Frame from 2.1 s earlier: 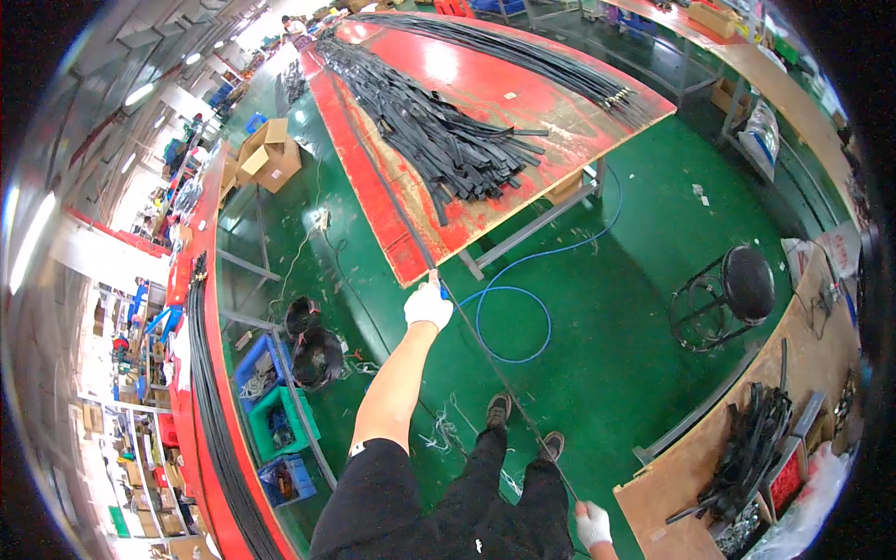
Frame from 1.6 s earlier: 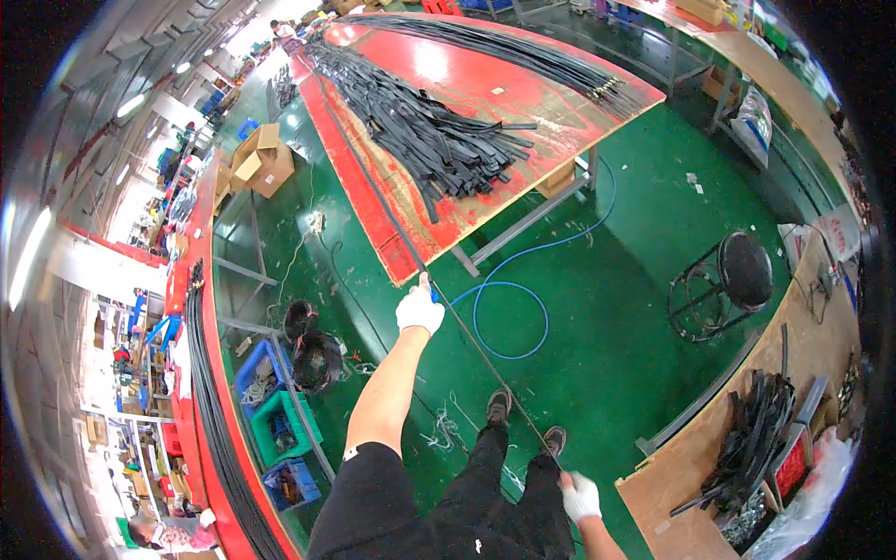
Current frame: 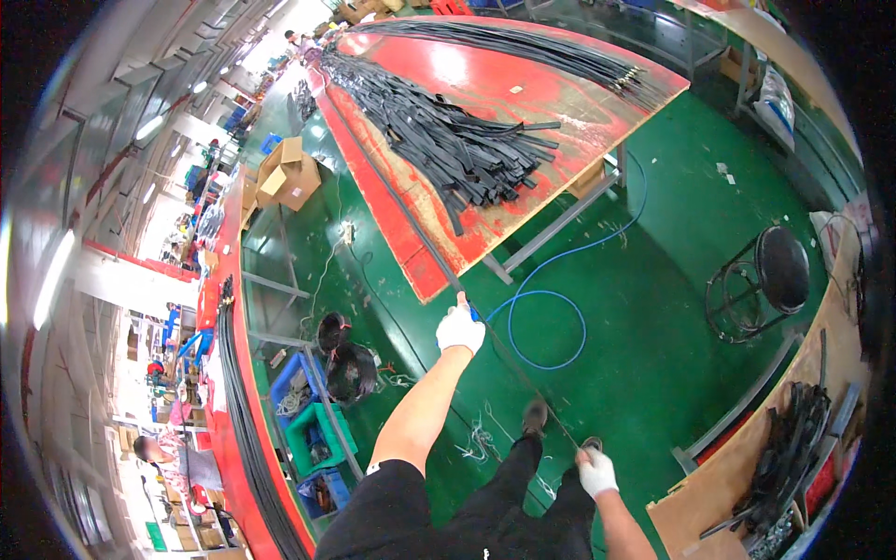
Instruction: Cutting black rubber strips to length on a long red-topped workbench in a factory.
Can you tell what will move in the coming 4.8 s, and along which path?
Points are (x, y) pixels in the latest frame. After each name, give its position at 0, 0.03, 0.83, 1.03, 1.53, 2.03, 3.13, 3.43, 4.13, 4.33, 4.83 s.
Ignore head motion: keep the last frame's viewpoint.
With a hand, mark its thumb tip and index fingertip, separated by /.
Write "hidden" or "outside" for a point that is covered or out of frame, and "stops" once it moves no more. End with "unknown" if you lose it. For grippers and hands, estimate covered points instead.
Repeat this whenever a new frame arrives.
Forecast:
long black rubber sleeve: (396, 196) (397, 196) (393, 189) (395, 190) (389, 189) (393, 186) (381, 179) (376, 182) (359, 171) (363, 168) (363, 157)
thin dark pull rod: (526, 381) (525, 378) (524, 402) (529, 389) (529, 413) (523, 404) (495, 346) (505, 354) (484, 311) (478, 300) (466, 277)
blue air gun with hose: (475, 314) (474, 312) (459, 299) (471, 308) (468, 312) (466, 303) (468, 302) (469, 309) (467, 305) (469, 303) (462, 285)
left hand: (473, 321)/(459, 293) (473, 319)/(458, 291) (459, 305)/(446, 281) (469, 316)/(456, 286) (464, 314)/(450, 291) (465, 310)/(450, 281) (465, 310)/(454, 282) (465, 316)/(455, 287) (465, 314)/(454, 283) (469, 309)/(457, 282) (461, 290)/(449, 268)
right hand: (581, 460)/(581, 464) (571, 446)/(572, 449) (588, 506)/(587, 517) (588, 489)/(588, 497) (601, 531)/(601, 527) (583, 523)/(580, 530) (524, 400)/(519, 412) (535, 416)/(534, 426) (492, 329)/(495, 334) (480, 305)/(485, 308) (462, 277)/(463, 279)

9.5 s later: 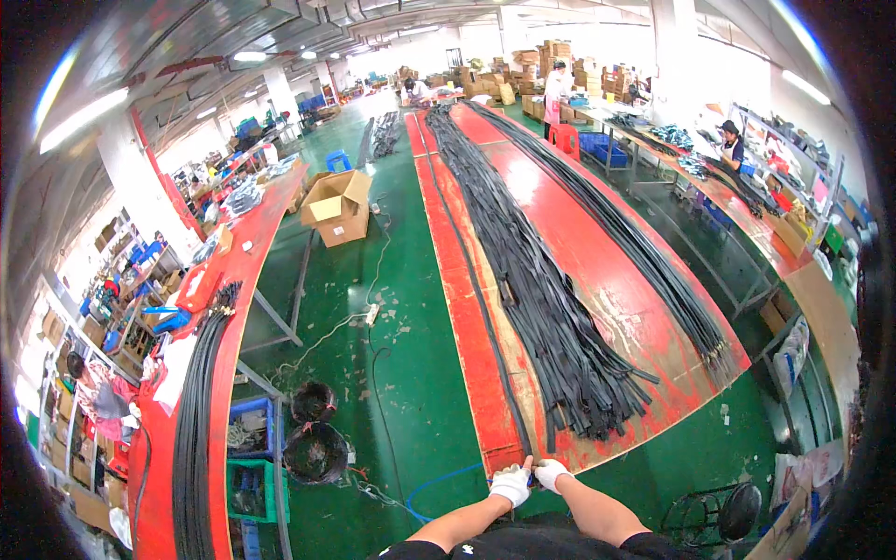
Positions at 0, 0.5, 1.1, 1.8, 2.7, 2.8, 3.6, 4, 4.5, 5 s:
long black rubber sleeve: (486, 314) (486, 316) (486, 311) (487, 314) (493, 331) stops
thin dark pull rod: (533, 466) (534, 465) (531, 467) (533, 469) (531, 467) (531, 467) (535, 483) (537, 494) (535, 486) (540, 504)
right hand: (531, 470)/(534, 472) (530, 469)/(532, 473) (529, 469)/(532, 472) (528, 470)/(531, 473) (529, 467)/(533, 473) (529, 468)/(533, 472) (535, 486)/(535, 489) (539, 502)/(540, 508) (538, 484)/(532, 489) (543, 520)/(538, 526)

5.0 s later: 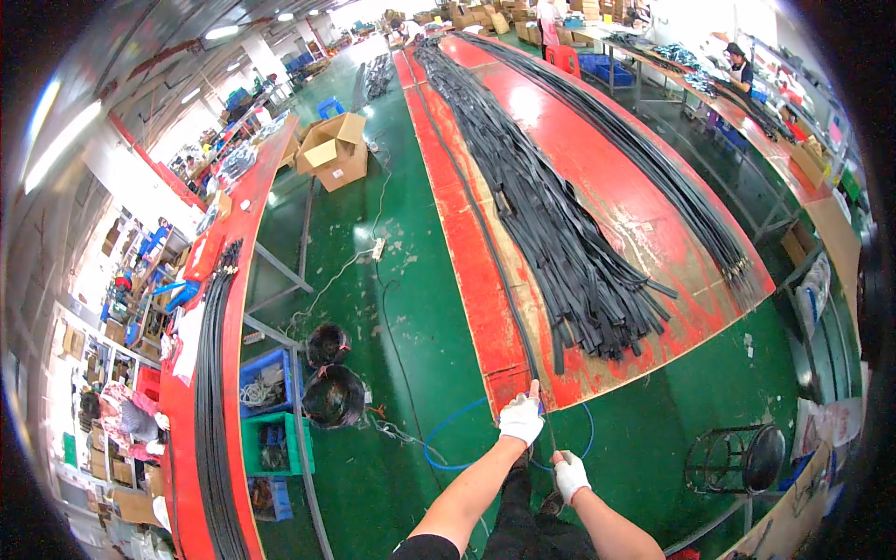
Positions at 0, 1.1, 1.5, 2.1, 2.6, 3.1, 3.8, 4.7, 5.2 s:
right hand: (555, 453)/(550, 461) (549, 435)/(542, 441) (549, 431)/(541, 437) (548, 436)/(542, 442) (549, 435)/(542, 443) (551, 442)/(546, 450) (550, 436)/(545, 439) stops

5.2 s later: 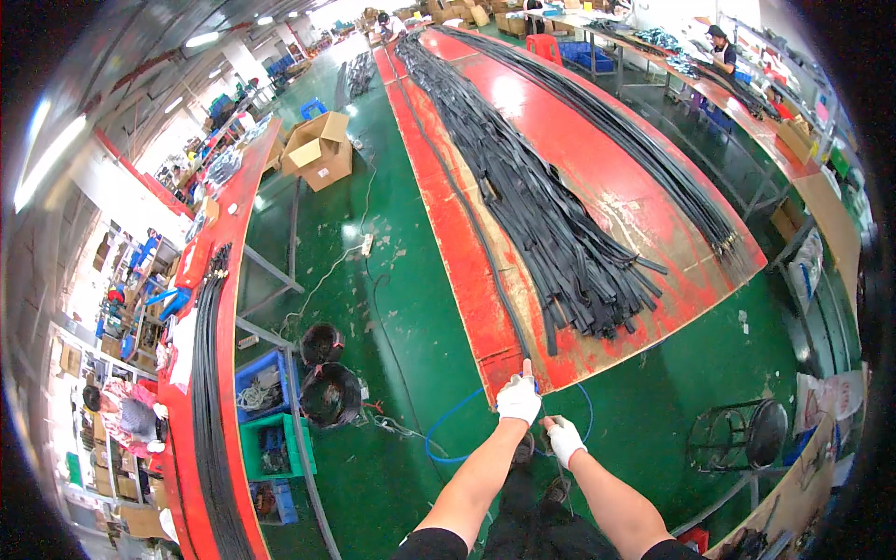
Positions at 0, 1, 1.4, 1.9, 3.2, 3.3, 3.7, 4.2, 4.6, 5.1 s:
long black rubber sleeve: (479, 230) (474, 223) (477, 226) (477, 229) (487, 246) (488, 242) (482, 247) (488, 247) (498, 260) (485, 249)
thin dark pull rod: (543, 412) (555, 444) (555, 444) (546, 408) (557, 457) (561, 471) (561, 447) (551, 413) (560, 479) (553, 441)
blue air gun with hose: (536, 386) (537, 385) (536, 385) (536, 384) (528, 374) (529, 374) (534, 381) (530, 378) (525, 372) (531, 379)
right hand: (546, 420)/(540, 425) (616, 490)/(614, 496) (606, 478)/(600, 484) (548, 405)/(542, 412) (574, 532)/(569, 532) outside (576, 469)/(562, 476) (551, 419)/(546, 425) outside (576, 498)/(566, 504)

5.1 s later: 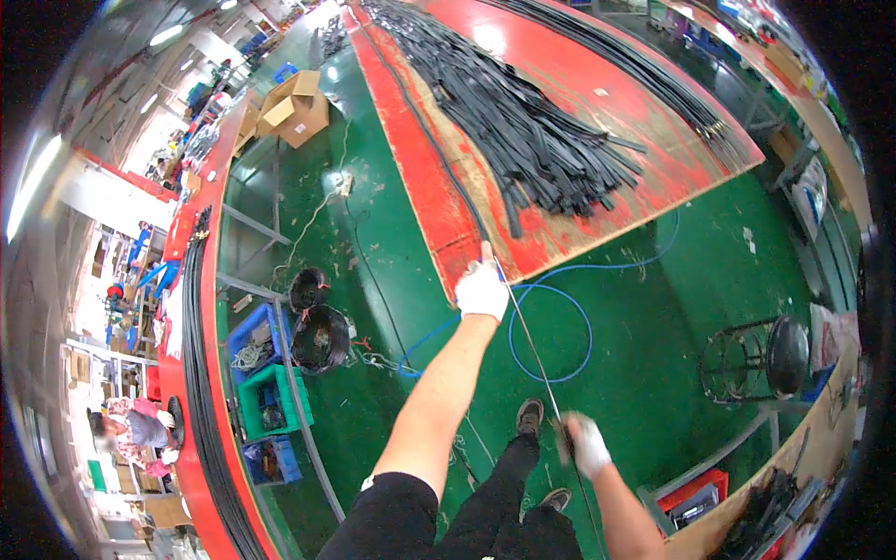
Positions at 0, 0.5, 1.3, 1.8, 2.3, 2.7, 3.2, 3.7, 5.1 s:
long black rubber sleeve: (427, 133) (430, 135) (433, 142) (436, 132) (453, 149) (444, 163) (449, 165) (448, 168) (434, 160)
thin dark pull rod: (532, 344) (529, 333) (542, 368) (532, 339) (554, 391) (537, 373) (531, 375) (534, 408) (520, 347)
blue air gun with hose: (500, 273) (501, 271) (500, 277) (499, 270) (517, 295) (503, 299) (493, 301) (502, 314) (514, 341)
left hand: (493, 274)/(479, 245) (493, 271)/(482, 243) (498, 282)/(482, 247) (496, 274)/(479, 242) (510, 298)/(503, 263) (502, 311)/(486, 272) (491, 313)/(483, 272) (499, 321)/(486, 283) (510, 346)/(499, 311)
right hand: (567, 418)/(557, 428) (542, 370)/(535, 379) (578, 452)/(570, 454) (552, 382)/(547, 391) (585, 491)/(578, 498) (556, 435)/(551, 437) (560, 452)/(558, 450) (569, 508)/(563, 514) (522, 353)/(516, 347)

